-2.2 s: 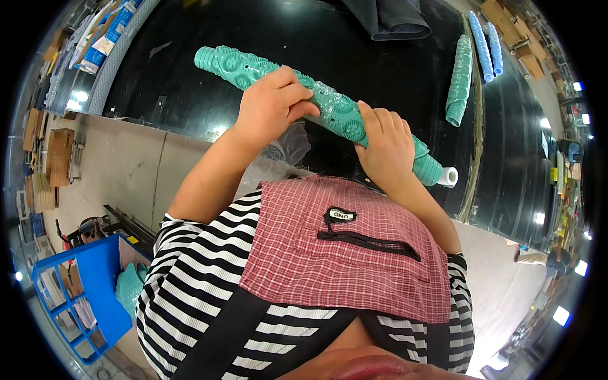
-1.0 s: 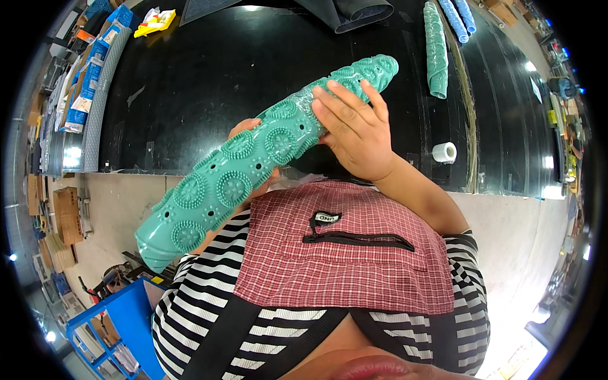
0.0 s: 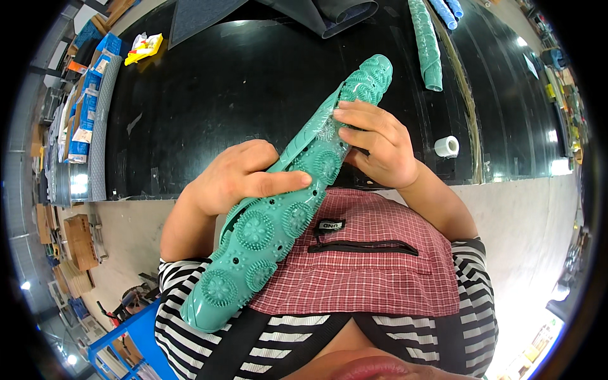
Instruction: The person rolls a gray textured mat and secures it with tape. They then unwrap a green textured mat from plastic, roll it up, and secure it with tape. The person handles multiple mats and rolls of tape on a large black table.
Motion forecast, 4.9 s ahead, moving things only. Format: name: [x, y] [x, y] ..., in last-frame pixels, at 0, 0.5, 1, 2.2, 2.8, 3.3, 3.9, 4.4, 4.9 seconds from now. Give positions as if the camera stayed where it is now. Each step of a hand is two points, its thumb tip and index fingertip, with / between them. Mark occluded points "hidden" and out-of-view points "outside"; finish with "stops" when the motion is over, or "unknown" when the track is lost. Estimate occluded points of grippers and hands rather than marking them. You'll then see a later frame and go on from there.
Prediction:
green textured bath mat: [306, 171] [321, 190] [329, 202] [288, 141] [345, 86] [297, 90] [332, 91] [369, 122] [355, 123]
clear plastic wrap: hidden hidden hidden [273, 184] [276, 145] [185, 111] [189, 132] [140, 158] [207, 154]
left hand: [283, 197]/[310, 180] [301, 202]/[345, 203] [300, 211]/[341, 219] [266, 143]/[291, 116] [274, 60]/[271, 69] [147, 53]/[145, 59] [92, 97]/[91, 96] [59, 172]/[61, 175] [232, 129]/[229, 128]
right hand: [342, 151]/[338, 126] [352, 157]/[330, 124] [367, 140]/[336, 135] [396, 186]/[363, 149] [402, 137]/[408, 101] [375, 164]/[382, 125] [400, 166]/[409, 129] [422, 181]/[430, 155] [386, 156]/[402, 126]

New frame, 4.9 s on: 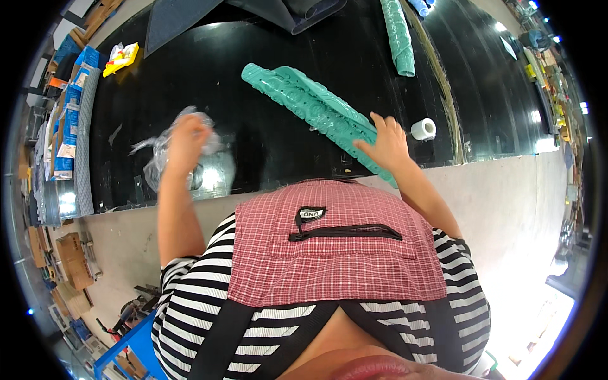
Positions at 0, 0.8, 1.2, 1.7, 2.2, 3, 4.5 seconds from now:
green textured bath mat: [325, 114] [316, 116] [315, 118] [308, 109] [310, 105] [317, 112] [317, 112]
clear plastic wrap: [181, 157] [226, 151] [239, 154] [204, 135] [205, 128] [234, 150] [203, 161]
left hand: [203, 131]/[200, 129] [310, 139]/[305, 142] [249, 96]/[252, 103] [193, 162]/[190, 165] [236, 154]/[210, 156] [233, 155]/[244, 158] [197, 171]/[194, 160]
right hand: [358, 145]/[373, 113] [354, 108]/[354, 111] [361, 100]/[353, 108] [338, 155]/[341, 126] [344, 153]/[347, 123] [299, 152]/[289, 118] [240, 175]/[220, 176]

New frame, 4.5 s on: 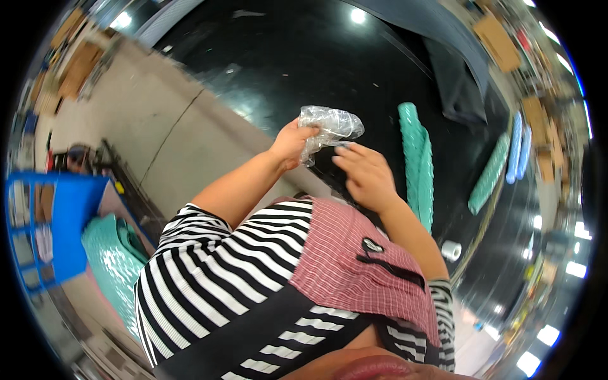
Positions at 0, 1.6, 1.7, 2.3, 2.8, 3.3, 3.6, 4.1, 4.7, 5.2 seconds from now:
green textured bath mat: [418, 166] [418, 166] [418, 166] [418, 166] [411, 187] [356, 97] [302, 47] [304, 59] [532, 214] [532, 214]
green textured bath mat: [490, 173] [490, 173] [490, 173] [490, 173] [490, 173] [490, 173] [490, 173] [493, 172] [516, 200] [543, 253]
clear plastic wrap: [328, 127] [364, 276] [355, 281] hidden hidden hidden hidden hidden hidden hidden
clear plastic wrap: hidden hidden hidden hidden hidden hidden hidden [489, 171] [513, 197] [542, 252]
left hand: [315, 129]/[319, 118] [379, 279]/[399, 280] [382, 278]/[399, 279] [392, 251]/[399, 246] [422, 193]/[398, 159] [369, 86]/[337, 61] [314, 30]/[288, 18] [319, 46]/[291, 32] [504, 200]/[515, 213] [549, 254]/[566, 254]
right hand: [354, 173]/[342, 158] [359, 276]/[360, 271] [353, 277]/[351, 274] [415, 254]/[415, 245] [394, 278]/[393, 275] [416, 271]/[418, 265] [454, 238]/[457, 232] [470, 194]/[475, 203] [520, 202]/[512, 199] [543, 286]/[550, 269]

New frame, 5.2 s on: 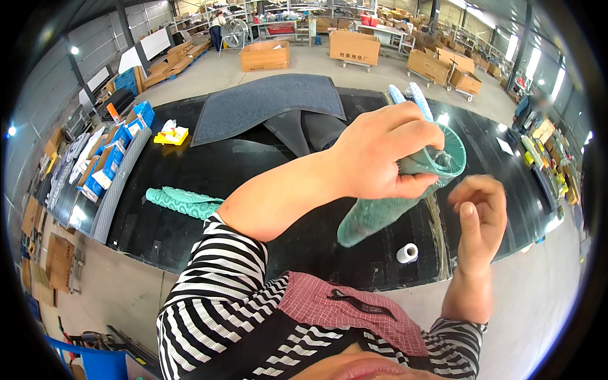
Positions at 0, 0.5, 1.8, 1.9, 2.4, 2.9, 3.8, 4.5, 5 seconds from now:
green textured bath mat: [399, 195] [393, 207] [382, 186] [380, 184] [378, 183] [378, 198] [369, 180] [345, 175] [343, 172]
clear plastic wrap: [399, 195] [397, 204] [387, 182] [384, 181] [383, 181] [391, 189] [381, 174] [353, 171] [348, 167]
left hand: [426, 178]/[437, 148] [421, 197]/[430, 159] [391, 163]/[375, 115] [390, 157]/[369, 112] [389, 151]/[359, 103] [369, 171]/[371, 149] [373, 111]/[361, 104] [317, 116]/[326, 85] [328, 103]/[334, 94]
right hand: [464, 207]/[465, 176] [424, 200]/[446, 160] [424, 153]/[453, 132] [419, 146]/[447, 131] [413, 145]/[441, 135] [429, 186]/[440, 166] [410, 138]/[426, 124] [354, 123]/[347, 89] [366, 95]/[348, 52]

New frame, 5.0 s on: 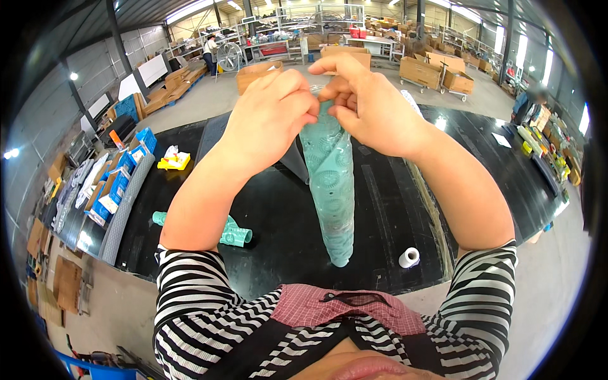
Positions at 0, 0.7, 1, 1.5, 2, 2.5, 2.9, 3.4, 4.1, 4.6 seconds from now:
green textured bath mat: [331, 182] [340, 184] [349, 194] [377, 200] [401, 202] [424, 208] [423, 214] [405, 219] [449, 244] [370, 227]
clear plastic wrap: [330, 176] [319, 156] [310, 152] [356, 228] [369, 197] [383, 193] [376, 210] [324, 220] [250, 236] [267, 221]
left hand: [307, 120]/[310, 111] [288, 143]/[284, 141] [292, 131]/[294, 115] [367, 210]/[376, 204] [354, 165]/[341, 176] [340, 154]/[343, 155] [331, 180]/[329, 179] [255, 197]/[257, 199] [164, 190]/[162, 192] [221, 130]/[221, 132]
right hand: [339, 109]/[318, 72] [355, 116]/[343, 97] [354, 180]/[372, 140] [393, 175]/[418, 167] [460, 169]/[460, 156] [455, 179]/[480, 141] [468, 198]/[455, 158] [485, 220]/[480, 187] [520, 198]/[514, 191] [368, 160]/[392, 139]

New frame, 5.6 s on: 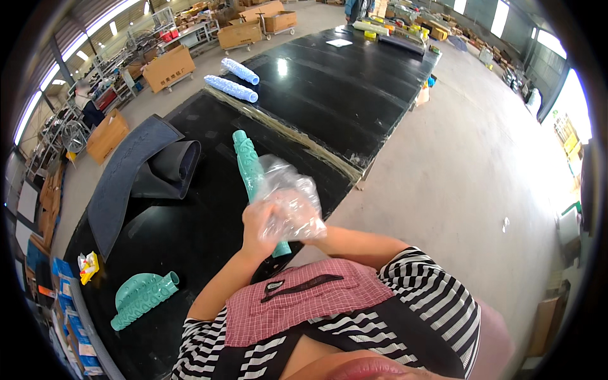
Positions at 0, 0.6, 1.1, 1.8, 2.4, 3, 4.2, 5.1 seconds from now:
green textured bath mat: [143, 297] [143, 297] [143, 297] [143, 297] [143, 297] [145, 304] [146, 336] [153, 319]
green textured bath mat: [255, 185] [253, 196] [252, 194] [242, 186] [213, 176] [217, 220] [141, 313] [134, 288]
clear plastic wrap: [288, 201] [397, 248] hidden hidden hidden hidden hidden hidden
left hand: [285, 218]/[279, 209] [256, 246]/[251, 235] [265, 225]/[238, 227] [256, 215]/[249, 211] [242, 245]/[233, 229] [147, 311]/[138, 293] [173, 342]/[168, 336] [175, 339]/[172, 329]
right hand: [277, 215]/[273, 199] [405, 259]/[409, 262] [334, 199]/[330, 202] [316, 209]/[311, 211] [247, 224]/[228, 204] [271, 257]/[255, 238] [163, 319]/[151, 298] [155, 277]/[148, 264]

